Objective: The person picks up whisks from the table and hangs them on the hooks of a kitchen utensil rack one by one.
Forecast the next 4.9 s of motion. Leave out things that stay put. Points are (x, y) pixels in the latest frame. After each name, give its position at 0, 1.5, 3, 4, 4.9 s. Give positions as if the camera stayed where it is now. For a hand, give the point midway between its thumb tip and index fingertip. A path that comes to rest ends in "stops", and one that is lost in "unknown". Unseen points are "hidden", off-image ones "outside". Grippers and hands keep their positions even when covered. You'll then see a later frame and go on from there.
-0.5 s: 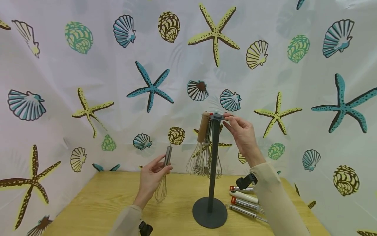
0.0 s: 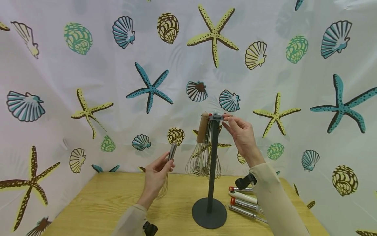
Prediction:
small steel whisk: (167, 168) (179, 159) (192, 151) (201, 149) (205, 148)
left hand: (164, 152) (172, 146) (184, 140) (193, 138) (193, 141)

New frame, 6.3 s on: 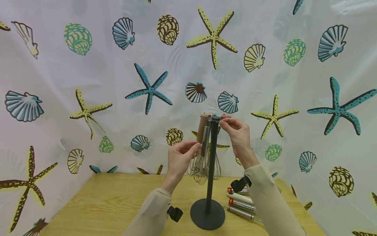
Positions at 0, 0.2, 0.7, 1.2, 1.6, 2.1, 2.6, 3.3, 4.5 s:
left hand: (189, 141) (189, 140) (186, 137) (186, 132) (188, 128) (190, 124) (190, 118) (195, 118) (196, 118)
right hand: (208, 122) (209, 121) (210, 119) (213, 124) (215, 132) (215, 142) (217, 156) (220, 177) (226, 200)

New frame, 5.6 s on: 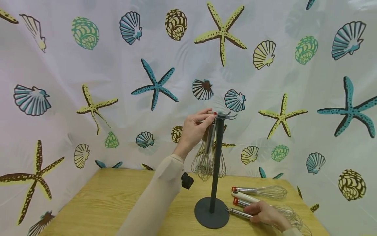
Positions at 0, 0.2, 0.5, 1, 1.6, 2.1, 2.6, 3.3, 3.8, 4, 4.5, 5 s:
steel whisk with hanging loop: (257, 219) (257, 218) (257, 213) (255, 206) (250, 195) (248, 185) (247, 174) (242, 163) (241, 155) (241, 153) (241, 149) (238, 147)
right hand: (232, 205) (231, 203) (230, 198) (227, 191) (225, 176) (227, 169) (228, 161) (225, 149) (224, 140) (224, 138) (224, 134) (221, 132)

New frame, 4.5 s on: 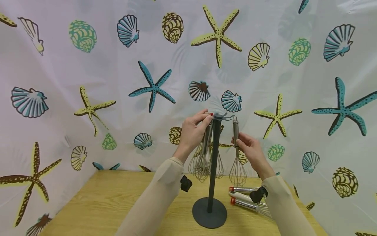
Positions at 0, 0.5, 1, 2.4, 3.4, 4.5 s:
steel whisk with hanging loop: (237, 148) (234, 147) (232, 145) (226, 147) stops
right hand: (221, 134) (218, 133) (216, 132) (211, 132) (211, 134) (214, 140)

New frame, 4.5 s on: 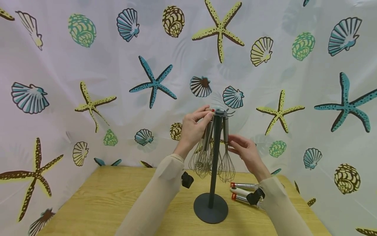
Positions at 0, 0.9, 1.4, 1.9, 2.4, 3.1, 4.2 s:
right hand: (215, 137) (219, 146) (221, 150) (222, 155) (224, 162) (225, 172) (229, 185)

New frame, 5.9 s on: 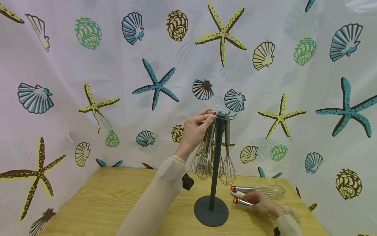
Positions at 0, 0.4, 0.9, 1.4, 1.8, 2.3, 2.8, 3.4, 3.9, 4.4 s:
steel whisk with red cap: (259, 208) (260, 203) (259, 196) (258, 189) (257, 185) (255, 182) (250, 178) (247, 178) (245, 174) (242, 169)
right hand: (230, 195) (230, 187) (232, 176) (233, 172) (234, 167) (231, 164) (228, 160) (227, 157) (227, 153) (225, 148)

